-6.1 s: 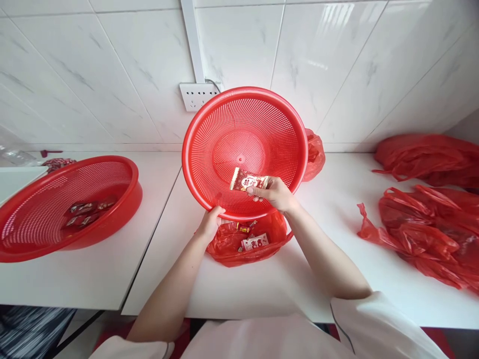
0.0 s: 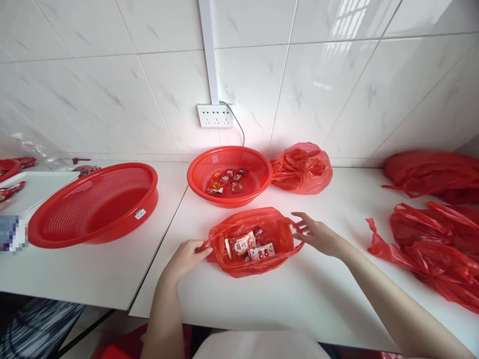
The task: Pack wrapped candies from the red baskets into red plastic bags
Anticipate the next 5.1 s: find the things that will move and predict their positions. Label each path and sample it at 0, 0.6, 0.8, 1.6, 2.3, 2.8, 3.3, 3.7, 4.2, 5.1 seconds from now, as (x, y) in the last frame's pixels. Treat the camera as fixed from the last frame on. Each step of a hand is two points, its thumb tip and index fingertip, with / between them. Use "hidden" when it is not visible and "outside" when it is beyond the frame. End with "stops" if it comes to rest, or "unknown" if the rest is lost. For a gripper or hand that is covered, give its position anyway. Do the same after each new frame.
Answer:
red plastic bag: (251, 242) (279, 219) (263, 239) (260, 216) (272, 208) (291, 212) (270, 216) (414, 198) (436, 208) hidden
bunch of red plastic bags: (302, 168) (302, 168) (302, 168) (302, 168) (302, 168) (302, 168) (302, 168) (302, 168) (302, 168) (307, 158)
left hand: (214, 249)/(210, 257) (262, 199)/(253, 155) (272, 186)/(270, 199) (262, 205)/(268, 219) (237, 183)/(249, 164) (233, 184)/(238, 184) (242, 189)/(244, 179) (227, 180)/(228, 175) (221, 178)/(222, 175) (231, 185)/(234, 185)
right hand: (293, 231)/(289, 216) (300, 164)/(299, 150) (267, 184)/(250, 171) (281, 195)/(274, 199) (293, 178)/(294, 170) (339, 168)/(339, 166) (270, 224)/(263, 205) (442, 205)/(443, 176) (417, 190)/(429, 179) (332, 143)/(321, 148)

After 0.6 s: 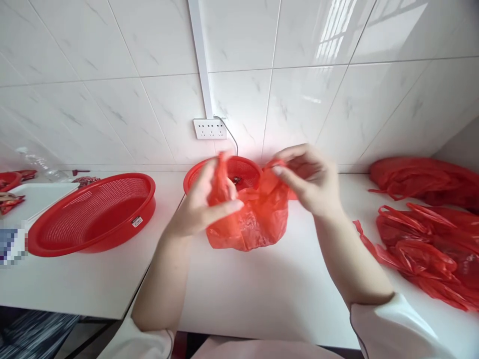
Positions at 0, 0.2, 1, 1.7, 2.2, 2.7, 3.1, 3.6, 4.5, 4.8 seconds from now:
red plastic bag: (249, 213) (241, 231) (244, 221) (251, 215) (269, 218) (258, 222) (387, 201) (410, 209) hidden hidden
bunch of red plastic bags: (292, 172) (292, 172) (292, 172) (292, 172) (292, 172) (292, 172) (292, 172) (292, 172) (295, 165) (304, 154)
left hand: (244, 201)/(238, 164) (256, 191)/(255, 202) (247, 207)/(254, 220) (227, 189)/(237, 172) (224, 190)/(230, 190) (233, 195)/(235, 186) (220, 187)/(221, 182) (214, 185)/(216, 182) (223, 191)/(227, 191) (233, 188)/(229, 172)
right hand: (274, 171)/(272, 160) (249, 188)/(235, 177) (264, 198)/(259, 203) (276, 184)/(277, 177) (316, 174)/(317, 172) (262, 228)/(256, 210) (411, 206)/(410, 179) (393, 193)/(403, 183) (316, 152)/(307, 156) (316, 154)/(305, 161)

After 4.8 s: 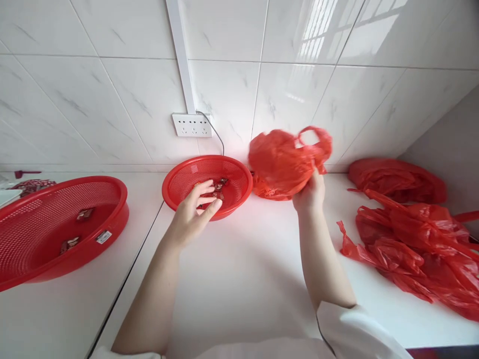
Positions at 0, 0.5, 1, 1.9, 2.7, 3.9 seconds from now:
red plastic bag: (271, 162) (220, 210) (236, 204) (253, 218) (263, 213) (258, 219)
bunch of red plastic bags: (298, 163) (307, 158) (290, 172) stops
left hand: (221, 202)/(215, 181) (213, 202)/(209, 204) (227, 207)/(228, 187) (225, 209)/(198, 218) (259, 230)/(263, 219) (231, 204)/(221, 202)
right hand: (309, 162)/(297, 169) (326, 165)/(320, 170) (250, 209)/(251, 175) (291, 184)/(288, 182) (272, 201)/(275, 184) (276, 192)/(282, 196)

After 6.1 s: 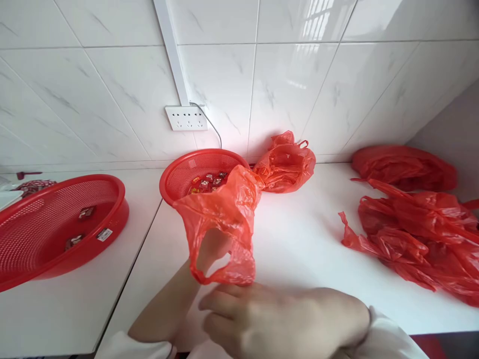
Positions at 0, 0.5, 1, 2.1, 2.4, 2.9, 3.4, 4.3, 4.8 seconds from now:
red perforated basket: (202, 175) (202, 175) (202, 175) (202, 175) (205, 186) (208, 172) (215, 169) (203, 171) (207, 172)
red plastic bag: hidden (255, 222) (240, 262) (233, 262) stops
dark red candy packet with white circles: hidden hidden hidden hidden hidden hidden (233, 216) (236, 203) (239, 199)
red and yellow candy packet: (195, 194) (195, 194) (195, 194) (195, 194) (194, 194) (210, 195) (217, 198) (211, 199) (213, 199)
right hand: (229, 337)/(227, 344) (263, 227)/(256, 226) unknown

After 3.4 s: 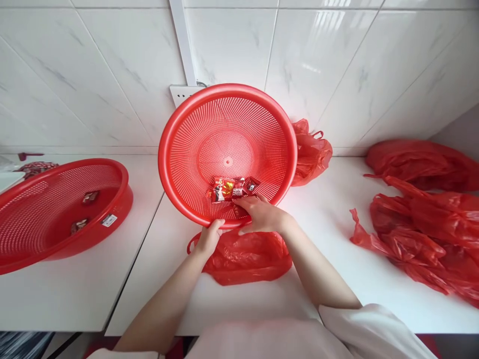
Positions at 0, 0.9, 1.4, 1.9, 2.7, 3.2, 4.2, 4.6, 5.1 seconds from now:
red perforated basket: (228, 157) (215, 157) (220, 159) (217, 158) (218, 158) (222, 158) (223, 156) (234, 160) (219, 159)
dark red candy packet with white circles: (239, 207) (245, 194) (248, 191) (238, 237) (230, 247) stops
red candy packet with round white emblem: hidden hidden hidden (238, 203) (242, 204) (246, 195) (243, 247) stops
red candy packet with white lettering: hidden hidden hidden hidden hidden hidden (232, 189) (235, 194) (241, 202)
left hand: (224, 219)/(230, 213) (219, 215)/(223, 209) (222, 215)/(227, 211) (219, 214)/(221, 211) (219, 213)/(222, 202) (220, 214)/(224, 203) (221, 215)/(223, 210) (224, 218)/(227, 212) (219, 214)/(224, 206)
right hand: (241, 231)/(234, 204) (248, 193)/(249, 195) (245, 196)/(248, 190) (240, 240)/(233, 233) (239, 209)/(231, 192) (243, 200)/(245, 193) (244, 207)/(241, 210) (228, 217)/(229, 198) (242, 200)/(234, 192)

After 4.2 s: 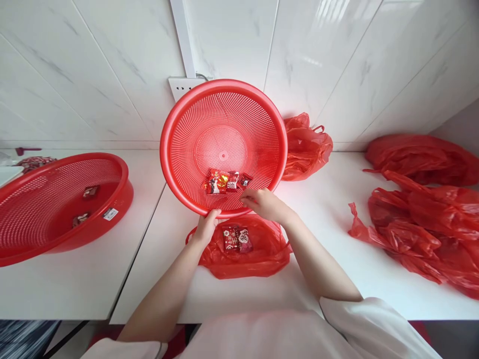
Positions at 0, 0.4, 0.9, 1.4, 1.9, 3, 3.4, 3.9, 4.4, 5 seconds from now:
red perforated basket: (223, 149) (235, 152) (219, 151) (222, 151) (222, 151) (225, 154) (220, 149) (226, 150) (235, 153) (225, 152)
red candy packet with white lettering: (232, 182) (235, 187) (241, 194) (244, 207) (255, 243) stops
small dark red candy packet: (245, 182) (251, 189) (249, 188) (247, 188) (244, 188) (248, 185) (228, 223) (217, 238) stops
red and yellow candy packet: (219, 182) (224, 187) (218, 186) (220, 187) (219, 185) (224, 187) (220, 184) (223, 185) (231, 201) (235, 194)
right hand: (244, 200)/(241, 204) (228, 211)/(229, 192) (243, 193)/(234, 186) (243, 197)/(239, 199) (249, 207)/(243, 212) (248, 185)/(253, 177) (233, 227)/(227, 221) (235, 209)/(226, 203) (229, 211)/(223, 208) (243, 186)/(244, 194)

